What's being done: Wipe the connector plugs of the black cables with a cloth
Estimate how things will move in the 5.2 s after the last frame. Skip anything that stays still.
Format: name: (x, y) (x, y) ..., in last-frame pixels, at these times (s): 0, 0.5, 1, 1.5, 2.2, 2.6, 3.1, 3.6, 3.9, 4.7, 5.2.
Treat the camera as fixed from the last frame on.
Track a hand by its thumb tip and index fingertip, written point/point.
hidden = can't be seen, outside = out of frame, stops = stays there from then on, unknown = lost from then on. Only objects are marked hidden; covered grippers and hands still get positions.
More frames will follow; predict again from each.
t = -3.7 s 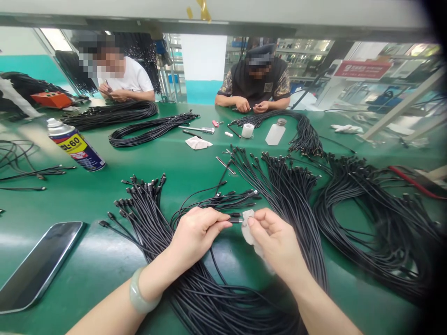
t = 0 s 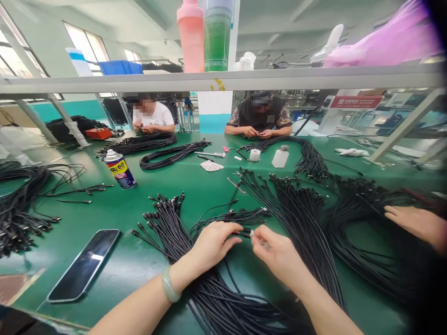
white wiping cloth: (254, 235) (255, 242) (252, 247) (257, 243) (260, 239) (259, 235) (257, 238) (260, 237) (261, 243) (257, 258) (252, 239)
black cable with plugs: (242, 233) (242, 239) (243, 242) (243, 240) (244, 242) (238, 225) hidden hidden hidden hidden hidden
black cable with plugs: hidden hidden hidden hidden hidden hidden hidden (174, 187) (136, 182) (243, 245) (246, 245)
left hand: (242, 238)/(244, 231) (237, 241)/(240, 244) (238, 245)/(240, 248) (238, 244)/(240, 252) (240, 244)/(240, 254) (232, 232)/(238, 226) (180, 205)/(170, 207) (179, 196)/(174, 186) (146, 184)/(148, 178) (236, 247)/(238, 247) (242, 250)/(243, 244)
right hand: (254, 237)/(257, 246) (257, 232)/(254, 240) (252, 239)/(253, 248) (257, 232)/(256, 243) (261, 230)/(260, 240) (260, 230)/(257, 235) (258, 231)/(256, 236) (262, 224)/(259, 233) (261, 222)/(259, 233) (253, 236)/(253, 248) (255, 239)/(252, 245)

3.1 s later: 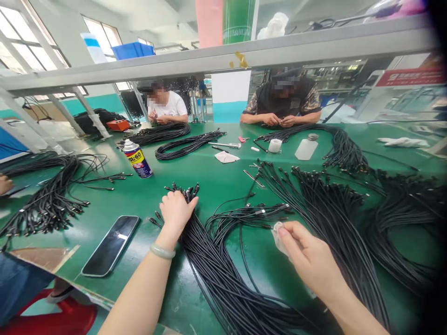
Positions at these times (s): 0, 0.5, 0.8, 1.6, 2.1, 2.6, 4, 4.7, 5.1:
white wiping cloth: (279, 237) (283, 237) (285, 245) (281, 262) (274, 240) (282, 254) (279, 250) (278, 255) (287, 239)
black cable with plugs: hidden (188, 178) (150, 172) (264, 245) (268, 246) (269, 247) (271, 248) (265, 243) (268, 245)
left hand: (194, 197)/(184, 198) (193, 188)/(188, 177) (160, 175)/(161, 168) (256, 247)/(258, 246) (263, 251)/(265, 245) (263, 253)/(265, 248) (263, 251)/(269, 242) (259, 240)/(255, 256) (259, 243)/(266, 242)
right hand: (281, 231)/(278, 236) (286, 223)/(282, 232) (286, 221)/(283, 232) (277, 237)/(275, 249) (279, 240)/(274, 246) (282, 240)/(280, 254) (280, 237)/(282, 254) (280, 241)/(271, 246) (293, 231)/(286, 234)

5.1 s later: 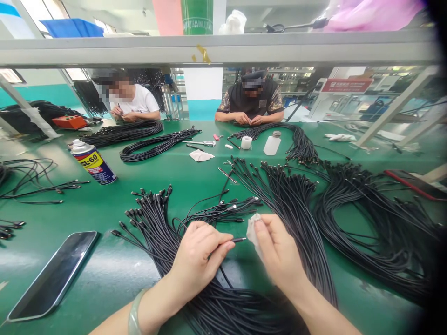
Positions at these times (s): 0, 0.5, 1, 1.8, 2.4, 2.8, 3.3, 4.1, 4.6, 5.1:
white wiping cloth: (253, 233) (254, 234) (252, 232) (251, 234) (252, 238) (252, 244) (250, 254) (249, 261) (245, 262) (248, 259)
black cable with plugs: (236, 241) (216, 208) hidden hidden hidden hidden hidden hidden hidden hidden
black cable with plugs: hidden hidden hidden (130, 218) (108, 201) (203, 200) (233, 230) (235, 236) stops
left hand: (228, 241)/(234, 238) (201, 214)/(210, 204) (159, 204)/(158, 205) (148, 216)/(140, 237) (125, 207)/(121, 194) (192, 203)/(198, 201) (222, 231)/(226, 229) (233, 240)/(234, 234) stops
right hand: (258, 224)/(252, 228) (256, 225)/(252, 224) (253, 226)/(249, 228) (252, 225)/(249, 228) (252, 222)/(248, 228) (250, 219)/(248, 230) (247, 225)/(248, 238) (249, 226)/(245, 243) (241, 236)/(239, 239) (241, 236)/(242, 240)

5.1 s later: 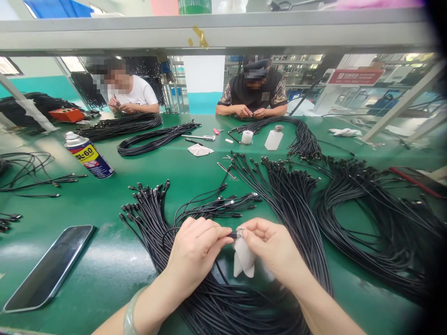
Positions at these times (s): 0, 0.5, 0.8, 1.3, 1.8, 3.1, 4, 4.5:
white wiping cloth: (243, 256) (242, 259) (242, 252) (244, 253) (247, 255) (246, 255) (247, 254) (250, 245)
black cable with plugs: (233, 235) (232, 236) (231, 234) (230, 234) (232, 236) (231, 236) (232, 234) (227, 228)
left hand: (229, 238)/(231, 233) (229, 239)/(231, 233) (226, 236)/(230, 233) (227, 236)/(229, 233) (228, 238)/(231, 235) (228, 237)/(232, 235) (227, 238)/(232, 232) (220, 231)/(224, 230)
right hand: (237, 233)/(237, 236) (234, 236)/(237, 241) (246, 231)/(236, 228) (241, 225)/(239, 229) (235, 236)/(239, 238) (236, 232)/(244, 243) (237, 231)/(243, 241) (244, 221)/(248, 234)

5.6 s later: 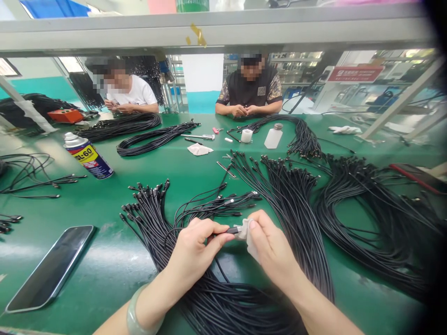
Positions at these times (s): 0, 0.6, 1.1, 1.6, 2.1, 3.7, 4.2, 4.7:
white wiping cloth: (249, 237) (242, 242) (249, 236) (243, 241) (247, 248) (262, 226) (259, 227) (257, 228)
black cable with plugs: hidden hidden hidden hidden hidden hidden (148, 198) (154, 185)
left hand: (230, 235)/(229, 234) (233, 238)/(232, 238) (231, 235)/(230, 234) (229, 236)/(229, 236) (228, 236)/(228, 236) (166, 201)/(154, 210) (157, 204)/(149, 209) (153, 188)/(162, 190)
right hand: (248, 220)/(248, 235) (241, 225)/(244, 238) (246, 214)/(248, 224) (241, 227)/(239, 230) (237, 223)/(239, 233) (267, 209)/(264, 213) unknown

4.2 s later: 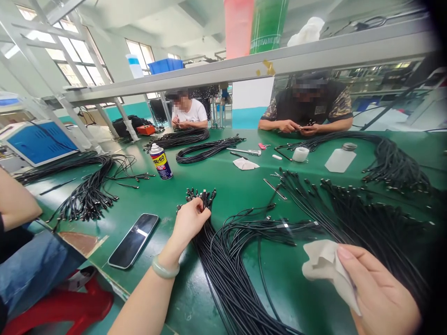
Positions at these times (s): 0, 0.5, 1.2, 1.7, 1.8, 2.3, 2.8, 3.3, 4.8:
white wiping cloth: (330, 268) (325, 268) (318, 270) (334, 273) (337, 275) (320, 272) (320, 279) (314, 285) (312, 298)
black cable with plugs: (202, 203) (213, 193) (264, 250) (264, 253) (264, 252) (274, 236) (296, 257) (292, 259) (294, 265)
left hand: (209, 210)/(203, 213) (213, 196)/(218, 198) (236, 244)/(245, 253) (235, 243)/(242, 250) (235, 243)/(243, 250) (252, 228)/(261, 213) (288, 258)/(297, 253) (286, 262)/(292, 256) (291, 265)/(296, 262)

